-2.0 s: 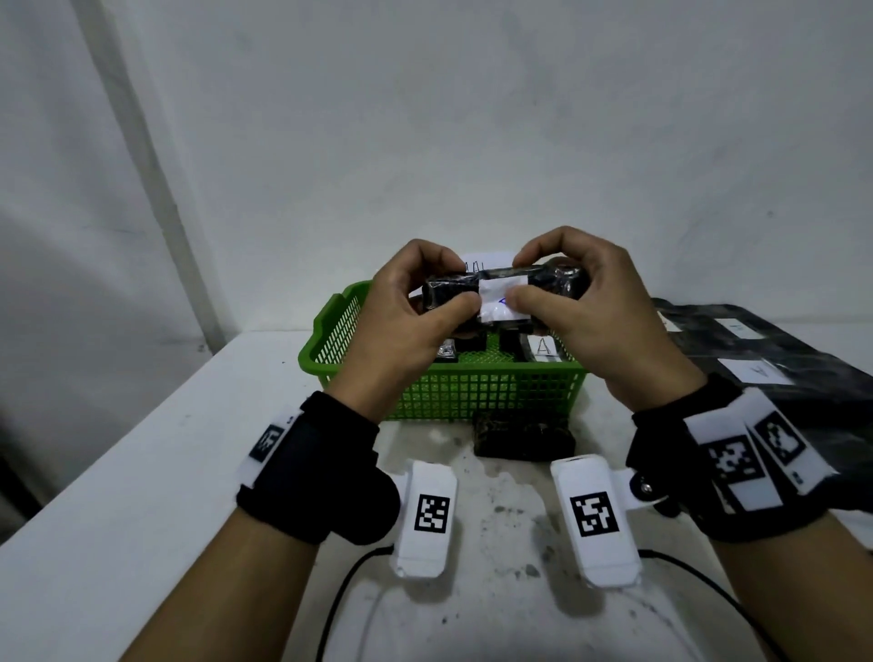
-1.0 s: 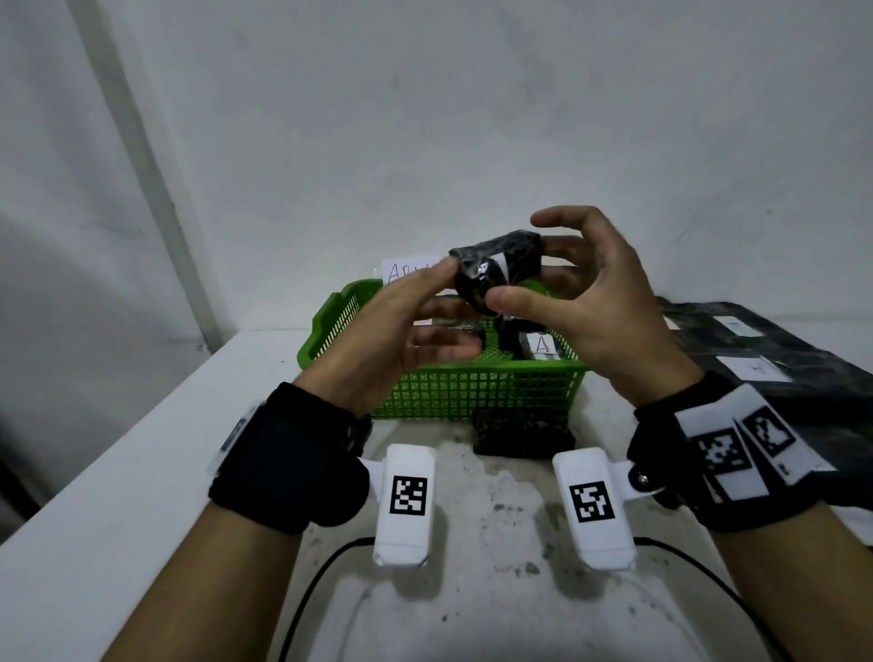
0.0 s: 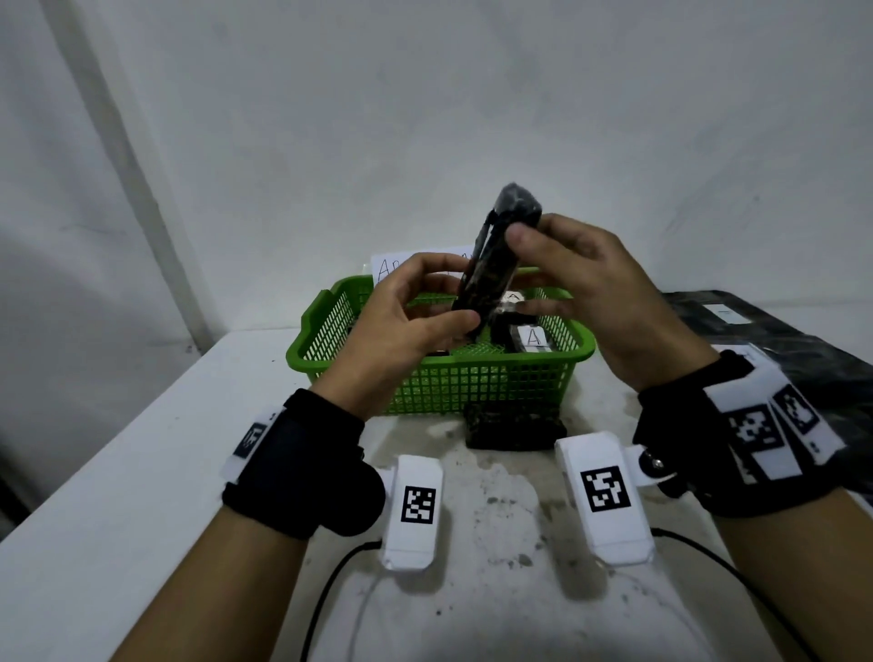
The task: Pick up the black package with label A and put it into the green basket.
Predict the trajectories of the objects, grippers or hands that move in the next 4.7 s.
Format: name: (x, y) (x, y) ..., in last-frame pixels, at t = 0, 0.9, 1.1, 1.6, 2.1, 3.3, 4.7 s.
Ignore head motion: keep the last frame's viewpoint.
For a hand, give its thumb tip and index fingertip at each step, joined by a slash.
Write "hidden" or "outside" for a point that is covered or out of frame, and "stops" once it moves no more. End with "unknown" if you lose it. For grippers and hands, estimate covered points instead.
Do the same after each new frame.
slim black package with white A label: (496, 257) (490, 255) (483, 257) (514, 266) (502, 260) (485, 280) (380, 246)
left hand: (475, 320)/(473, 269) (438, 245)/(472, 229) (468, 270)/(466, 242) (498, 315)/(492, 276) (481, 313)/(482, 265) (466, 314)/(457, 270) (395, 282)/(391, 256)
right hand: (501, 240)/(493, 238) (491, 283)/(504, 234) (461, 327)/(506, 205) (497, 272)/(514, 253) (515, 224)/(467, 266) (480, 264)/(492, 234) (419, 303)/(427, 274)

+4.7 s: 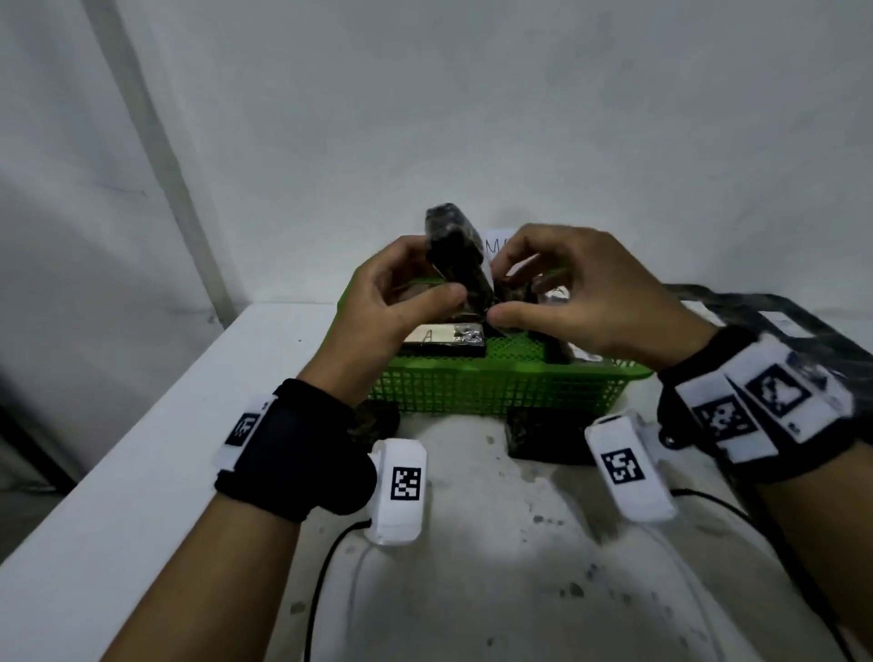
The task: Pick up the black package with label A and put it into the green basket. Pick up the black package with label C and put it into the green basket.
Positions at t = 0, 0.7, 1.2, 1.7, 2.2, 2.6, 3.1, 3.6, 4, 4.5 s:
slim black package with white A label: (460, 259) (399, 336) (386, 339) (386, 339) hidden hidden hidden hidden hidden hidden
small black package with C label: (377, 420) (377, 420) (377, 420) (370, 427) (410, 374) (518, 287) (590, 309) (591, 279) (600, 281) (591, 276)
left hand: (459, 288)/(451, 254) (391, 316)/(394, 302) (377, 311)/(381, 311) (368, 432)/(342, 428) (390, 386)/(374, 373) (497, 294)/(493, 269) (578, 306)/(558, 263) (572, 308)/(561, 256) (565, 310)/(596, 251) (561, 269)/(565, 247)
right hand: (484, 314)/(494, 281) (430, 358)/(432, 338) (397, 308)/(418, 305) (382, 360)/(393, 361) (413, 328)/(411, 335) (533, 310)/(536, 252) (583, 313)/(590, 263) (590, 274)/(575, 267) (597, 276)/(590, 261) (581, 290)/(597, 236)

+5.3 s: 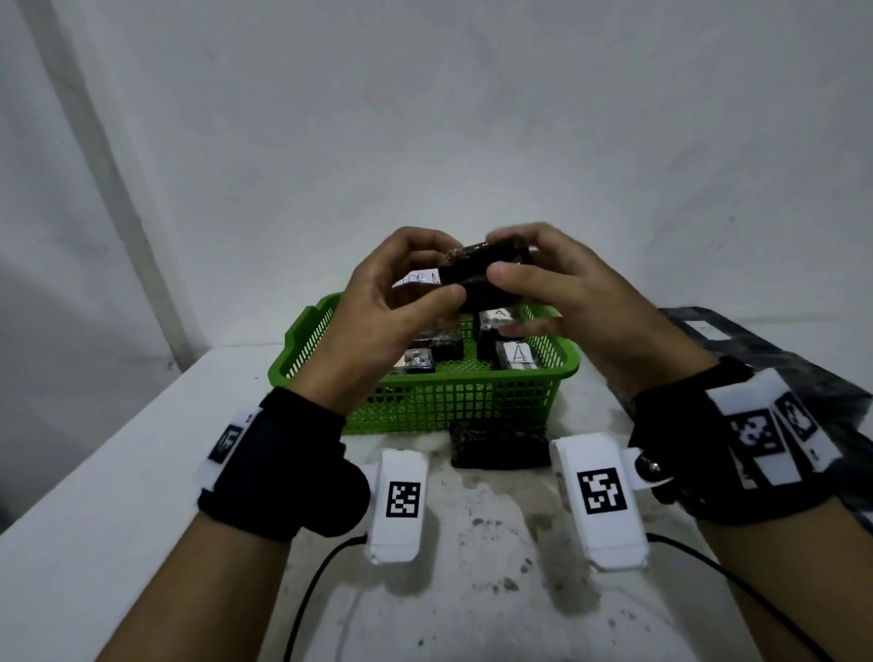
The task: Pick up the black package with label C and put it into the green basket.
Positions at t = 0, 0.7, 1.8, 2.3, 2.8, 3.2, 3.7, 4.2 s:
small black package with C label: (486, 273) (496, 270) (497, 285) (506, 285) (503, 282) (493, 293) (511, 288) (493, 298)
left hand: (461, 290)/(459, 257) (453, 289)/(455, 246) (458, 255)/(476, 283) (488, 308)/(478, 267) (477, 316)/(482, 253) (473, 287)/(475, 276) (481, 300)/(481, 267) (486, 334)/(479, 258)
right hand: (483, 272)/(484, 245) (495, 274)/(489, 237) (490, 297)/(499, 227) (499, 281)/(505, 233) (512, 263)/(509, 253) (486, 276)/(494, 260) (497, 269)/(507, 245) (492, 279)/(504, 292)

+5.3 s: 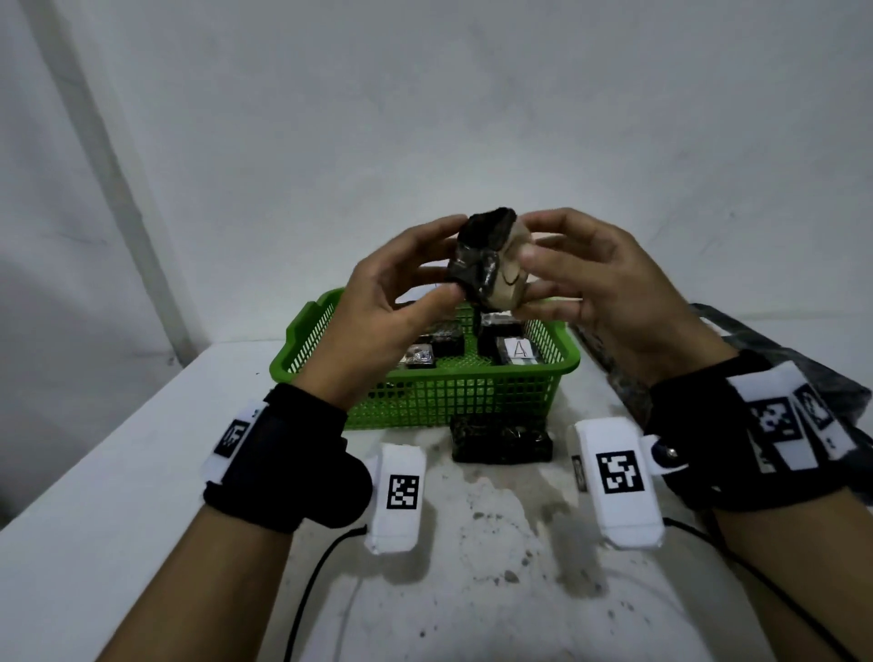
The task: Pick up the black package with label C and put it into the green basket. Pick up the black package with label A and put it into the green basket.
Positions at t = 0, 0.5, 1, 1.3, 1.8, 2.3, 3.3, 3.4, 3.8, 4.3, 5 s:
small black package with C label: (490, 259) (486, 280) (452, 295) (436, 296) (449, 349) (448, 351) (461, 349) stops
black package with cream A label: (502, 440) (502, 440) (502, 440) (502, 440) (502, 440) (502, 440) (510, 446) (516, 450) (491, 343) (463, 290) (466, 287)
left hand: (463, 288)/(464, 222) (453, 298)/(465, 259) (411, 278)/(424, 265) (419, 298)/(413, 278) (432, 338)/(435, 340) (429, 339)/(433, 346) (480, 450)/(472, 426) (483, 446)/(479, 418) (441, 324)/(429, 319) (430, 292)/(426, 275) (440, 289)/(437, 273)
right hand: (511, 251)/(512, 232) (489, 269)/(496, 265) (451, 317)/(441, 269) (438, 304)/(429, 280) (464, 356)/(457, 342) (468, 360)/(456, 352) (534, 482)/(521, 425) (536, 485)/(524, 431) (527, 301)/(512, 316) (454, 295)/(463, 275) (471, 267)/(467, 276)

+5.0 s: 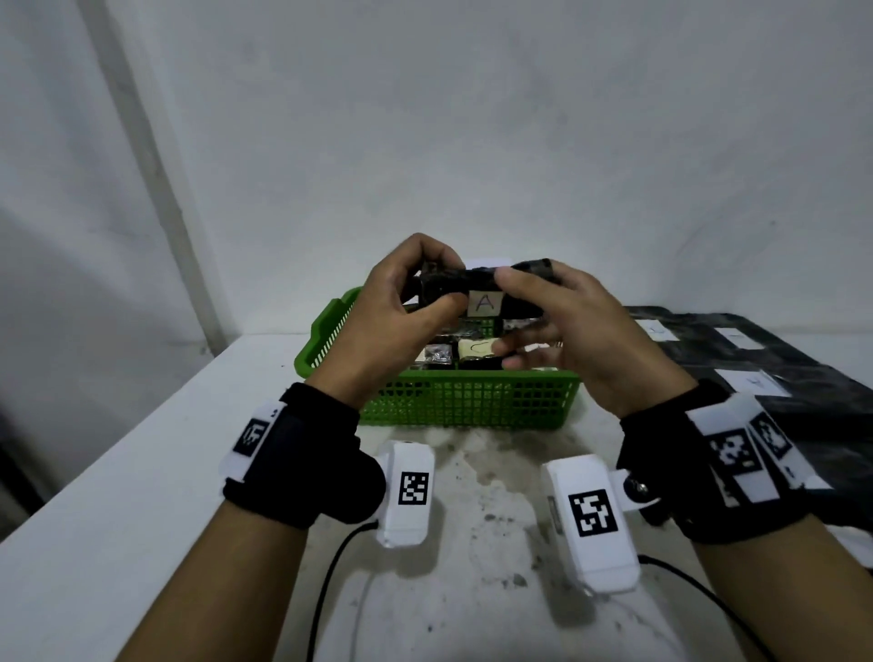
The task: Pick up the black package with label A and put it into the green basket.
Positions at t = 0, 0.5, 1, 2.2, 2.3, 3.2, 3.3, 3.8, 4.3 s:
black package with cream A label: (487, 291) (506, 292) (486, 301) (490, 288) (489, 273) (506, 275) (498, 277) (542, 276) (517, 271)
left hand: (461, 293)/(458, 277) (479, 299)/(472, 273) (464, 289)/(466, 279) (464, 286)/(466, 266) (465, 273)/(468, 250) (457, 282)/(478, 246) (481, 288)/(491, 250) (487, 258)/(514, 290) (483, 305)/(496, 282)
right hand: (492, 273)/(489, 280) (515, 288)/(527, 276) (487, 285)/(494, 253) (496, 282)/(498, 267) (495, 293)/(500, 251) (511, 274)/(516, 252) (500, 266)/(497, 251) (535, 275)/(541, 229) (523, 272)/(521, 222)

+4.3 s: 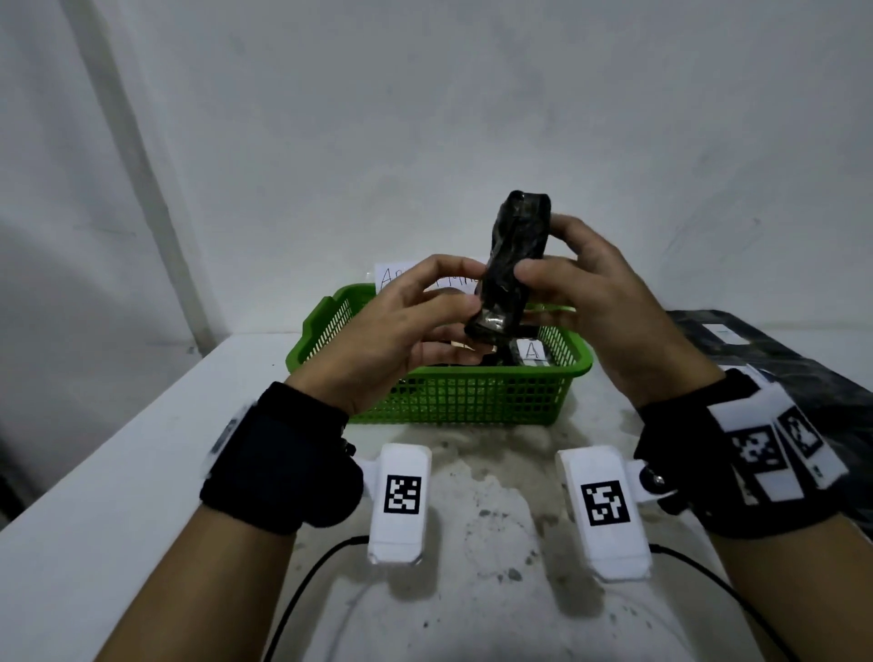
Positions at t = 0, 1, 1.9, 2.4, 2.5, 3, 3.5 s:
black package with cream A label: (510, 266) (523, 277) (506, 298) (509, 306) (511, 307) (497, 280) (495, 300)
left hand: (477, 300)/(489, 277) (473, 289)/(483, 287) (497, 318)/(487, 285) (492, 327)/(493, 291) (492, 326)/(493, 293) (474, 302)/(477, 280) (405, 304)/(409, 304)
right hand: (516, 267)/(513, 217) (534, 263)/(525, 246) (504, 295)/(516, 239) (540, 269)/(526, 266) (540, 264)/(528, 245) (492, 302)/(502, 258) (489, 318)/(513, 281)

